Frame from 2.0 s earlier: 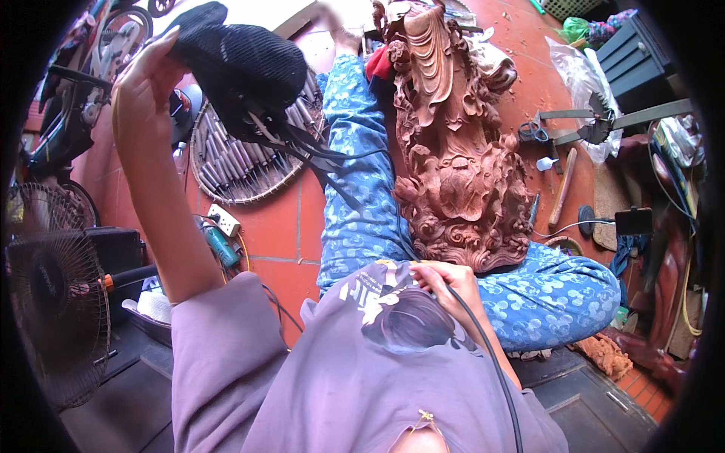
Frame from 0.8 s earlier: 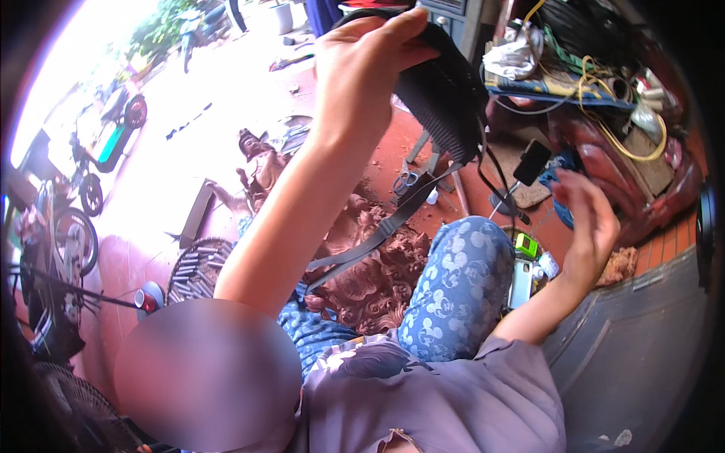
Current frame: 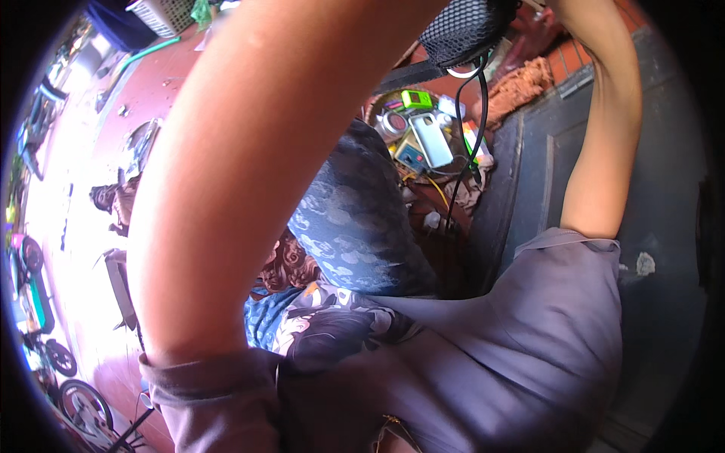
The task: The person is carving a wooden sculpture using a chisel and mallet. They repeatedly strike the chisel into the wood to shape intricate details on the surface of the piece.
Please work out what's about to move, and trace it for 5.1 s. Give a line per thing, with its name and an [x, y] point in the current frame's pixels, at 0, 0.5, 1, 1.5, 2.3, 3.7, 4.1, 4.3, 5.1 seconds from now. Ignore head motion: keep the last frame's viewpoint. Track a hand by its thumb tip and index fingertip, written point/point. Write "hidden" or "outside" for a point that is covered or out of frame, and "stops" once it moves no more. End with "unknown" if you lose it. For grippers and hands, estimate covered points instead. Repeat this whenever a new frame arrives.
black pouch with strap: [467, 28] [604, 150] [546, 170] [423, 272] [479, 289] [448, 285] hidden hidden hidden
left hand: outside [305, 280]/[277, 188] [230, 334]/[225, 320] [259, 286]/[239, 244] [531, 286]/[553, 235] [227, 283]/[231, 282] [231, 286]/[234, 285] [237, 289]/[241, 288] [250, 305]/[246, 299]
right hand: outside [654, 107]/[651, 96] unknown

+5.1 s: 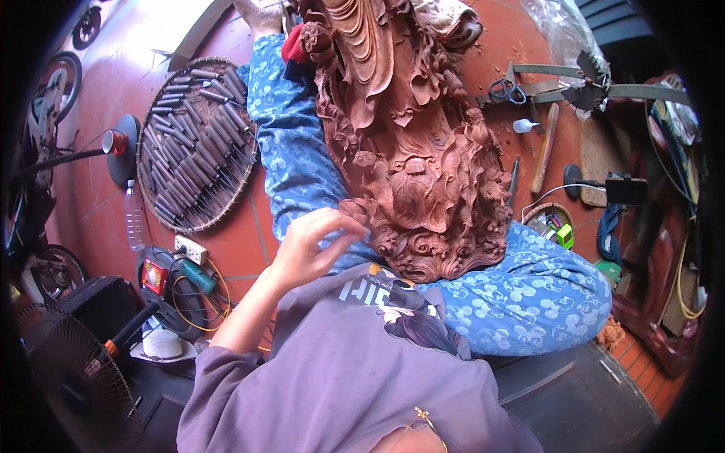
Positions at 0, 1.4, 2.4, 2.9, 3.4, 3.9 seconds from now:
flat wooden mallet: [545, 148] [545, 148] [574, 174] [664, 265] [523, 240] [512, 245]
left hand: [353, 238]/[359, 231] [311, 209]/[314, 204] [313, 215]/[311, 206] [308, 167]/[317, 163] [337, 164]/[348, 161] [335, 163]/[358, 161]
right hand: [477, 326]/[492, 302] [510, 230]/[509, 220] [559, 203]/[550, 191] [632, 273]/[643, 250] [555, 242]/[574, 217] [556, 252]/[561, 232]

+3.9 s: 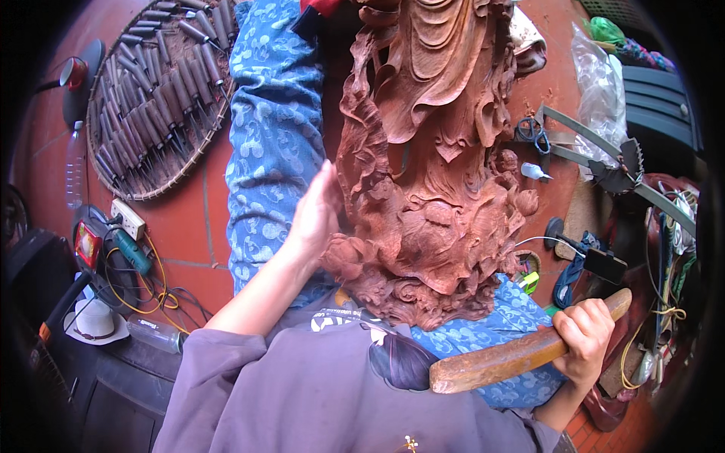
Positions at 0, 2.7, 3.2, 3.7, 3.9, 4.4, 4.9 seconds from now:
flat wooden mallet: [527, 351] [533, 358] [538, 353] [530, 338] [524, 332] [521, 335] [539, 343]
right hand: [545, 338]/[559, 324] [543, 331]/[545, 327] [546, 331]/[546, 326] [546, 328]/[544, 320] [543, 330]/[542, 319] [549, 327]/[551, 313] [556, 317]/[569, 299]

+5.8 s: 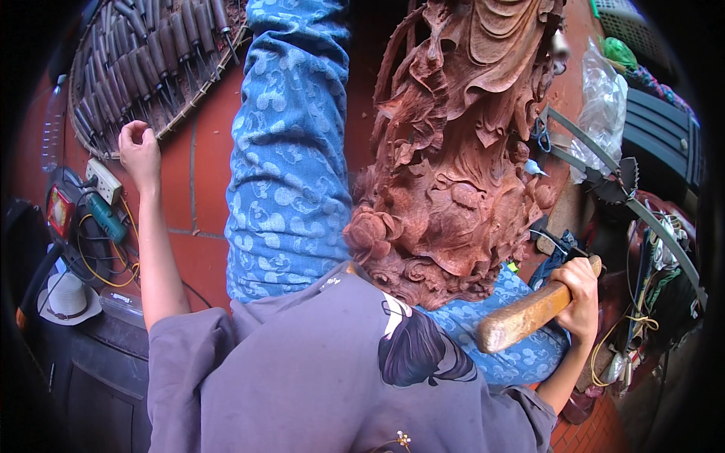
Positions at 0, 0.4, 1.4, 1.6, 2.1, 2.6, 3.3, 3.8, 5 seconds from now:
flat wooden mallet: [537, 309] [530, 303] [534, 302] [548, 286] [542, 277] [540, 276] [585, 313] [638, 313] [614, 303]
wooden-handled chisel: hidden hidden hidden hidden [137, 71] [137, 71] [184, 24] [553, 249] [519, 214]
left hand: [143, 131]/[143, 126] [138, 132]/[134, 131] [136, 134]/[131, 132] [138, 140]/[134, 136] [182, 118]/[177, 120] [183, 85]/[179, 85] [249, 44]/[239, 71] [603, 301]/[602, 265] [581, 251]/[551, 250]
right hand: [548, 297]/[556, 280] [545, 296]/[551, 281] [551, 297]/[557, 277] [556, 291]/[565, 267] [558, 281]/[564, 267] [555, 281]/[560, 265] [564, 289]/[578, 277] [589, 284]/[594, 280] [575, 266]/[581, 253]

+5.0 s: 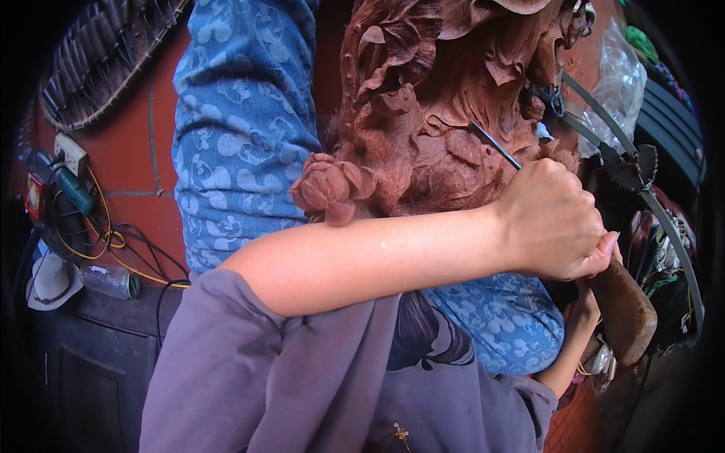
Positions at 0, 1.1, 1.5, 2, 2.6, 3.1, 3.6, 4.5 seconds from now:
flat wooden mallet: [618, 304] [624, 269] [628, 255] [638, 263] [640, 266] [646, 276] [653, 295] [650, 264]
wooden-handled chisel: [532, 181] [531, 167] [532, 163] [528, 161] [540, 188] [543, 173] [537, 168] [532, 159]
left hand: [600, 242]/[563, 232] [613, 211]/[568, 209] [614, 203]/[578, 201] [619, 194]/[577, 197] [604, 247]/[565, 237] [627, 220]/[585, 216] [638, 221]/[593, 216] [634, 188]/[590, 201]
right hand: [582, 252]/[590, 237] [576, 228]/[601, 215] [578, 225]/[599, 213] [584, 223]/[607, 213] [603, 229]/[605, 223] [593, 224]/[606, 216] [606, 235]/[617, 220] [608, 247]/[626, 239]

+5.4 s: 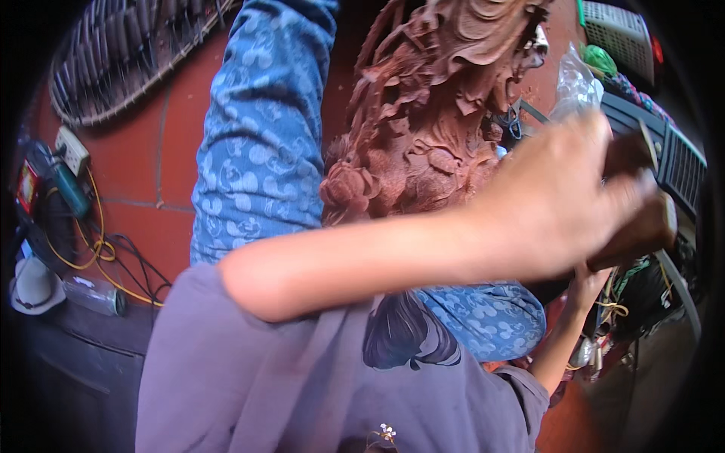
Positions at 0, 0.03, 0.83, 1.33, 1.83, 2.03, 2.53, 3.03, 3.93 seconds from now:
flat wooden mallet: [632, 232] [622, 235] [550, 190] [545, 192] [532, 186] [529, 177] [488, 126] [547, 145] [587, 174]
wooden-handled chisel: [612, 156] [615, 129] [431, 97] [455, 109] [453, 123] [446, 139] [449, 127] [453, 117] [466, 55]
left hand: [637, 172]/[601, 152] [640, 158]/[608, 135] [432, 130]/[471, 104] [446, 141]/[479, 125] [448, 150]/[472, 143] [448, 156]/[469, 147] [448, 141]/[470, 125] [451, 145]/[460, 134] [489, 109]/[497, 60]
right hand: [573, 243]/[592, 227] [569, 244]/[585, 228] [540, 229]/[556, 192] [537, 229]/[554, 195] [536, 231]/[558, 199] [537, 234]/[558, 201] [561, 251]/[590, 221] [577, 259]/[614, 229] [591, 246]/[627, 208]

